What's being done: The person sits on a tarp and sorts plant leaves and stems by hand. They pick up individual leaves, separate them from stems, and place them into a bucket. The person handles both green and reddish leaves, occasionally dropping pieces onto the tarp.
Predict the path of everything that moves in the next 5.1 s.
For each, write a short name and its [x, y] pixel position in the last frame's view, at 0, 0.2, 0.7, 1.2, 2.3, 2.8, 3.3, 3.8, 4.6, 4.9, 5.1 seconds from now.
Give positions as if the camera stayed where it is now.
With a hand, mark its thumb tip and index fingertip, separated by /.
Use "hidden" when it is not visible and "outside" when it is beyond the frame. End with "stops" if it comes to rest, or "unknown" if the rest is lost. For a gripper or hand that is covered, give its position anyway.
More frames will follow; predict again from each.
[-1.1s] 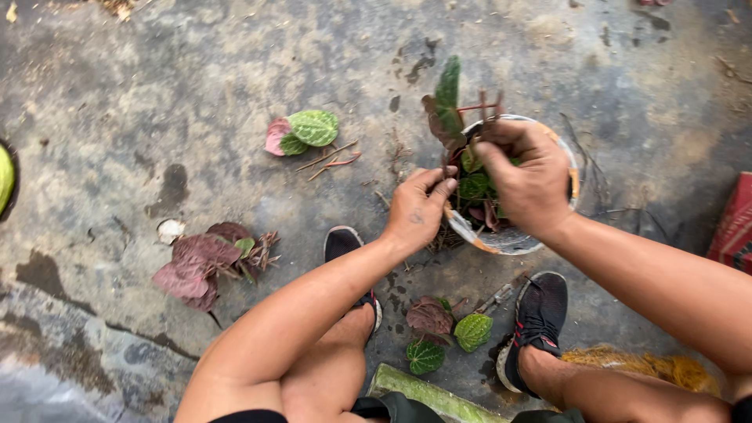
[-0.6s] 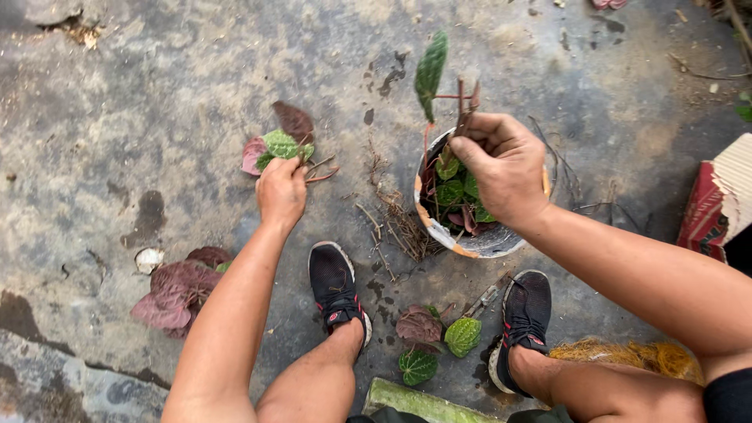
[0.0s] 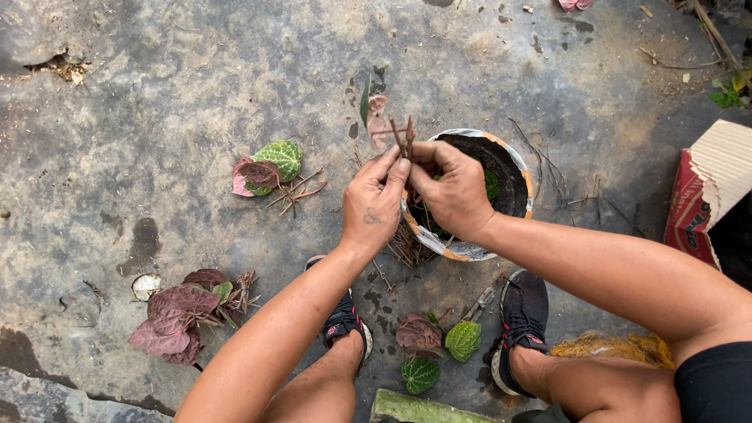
bunch of stem cuttings with leaves: [401, 141] [393, 151] [381, 144] [354, 154] [382, 165] [405, 173] [415, 182] [412, 181] [399, 179] stops
left hand: [402, 170]/[397, 153] [401, 163]/[402, 151] [390, 156]/[393, 149] [364, 164]/[368, 158] [389, 175]/[396, 169] [406, 193]/[414, 184] [407, 195]/[419, 190] [406, 202]/[415, 194] [389, 194]/[402, 187] [392, 190]/[404, 186] [396, 190]/[406, 185]
right hand: [408, 167]/[405, 152] [403, 175]/[400, 158] [392, 171]/[395, 158] [451, 229]/[457, 214] [447, 212]/[448, 207] [454, 194]/[442, 187] [437, 177]/[431, 169] [427, 172]/[420, 158] [422, 188]/[415, 177] [422, 182]/[419, 180] [421, 180]/[418, 180]

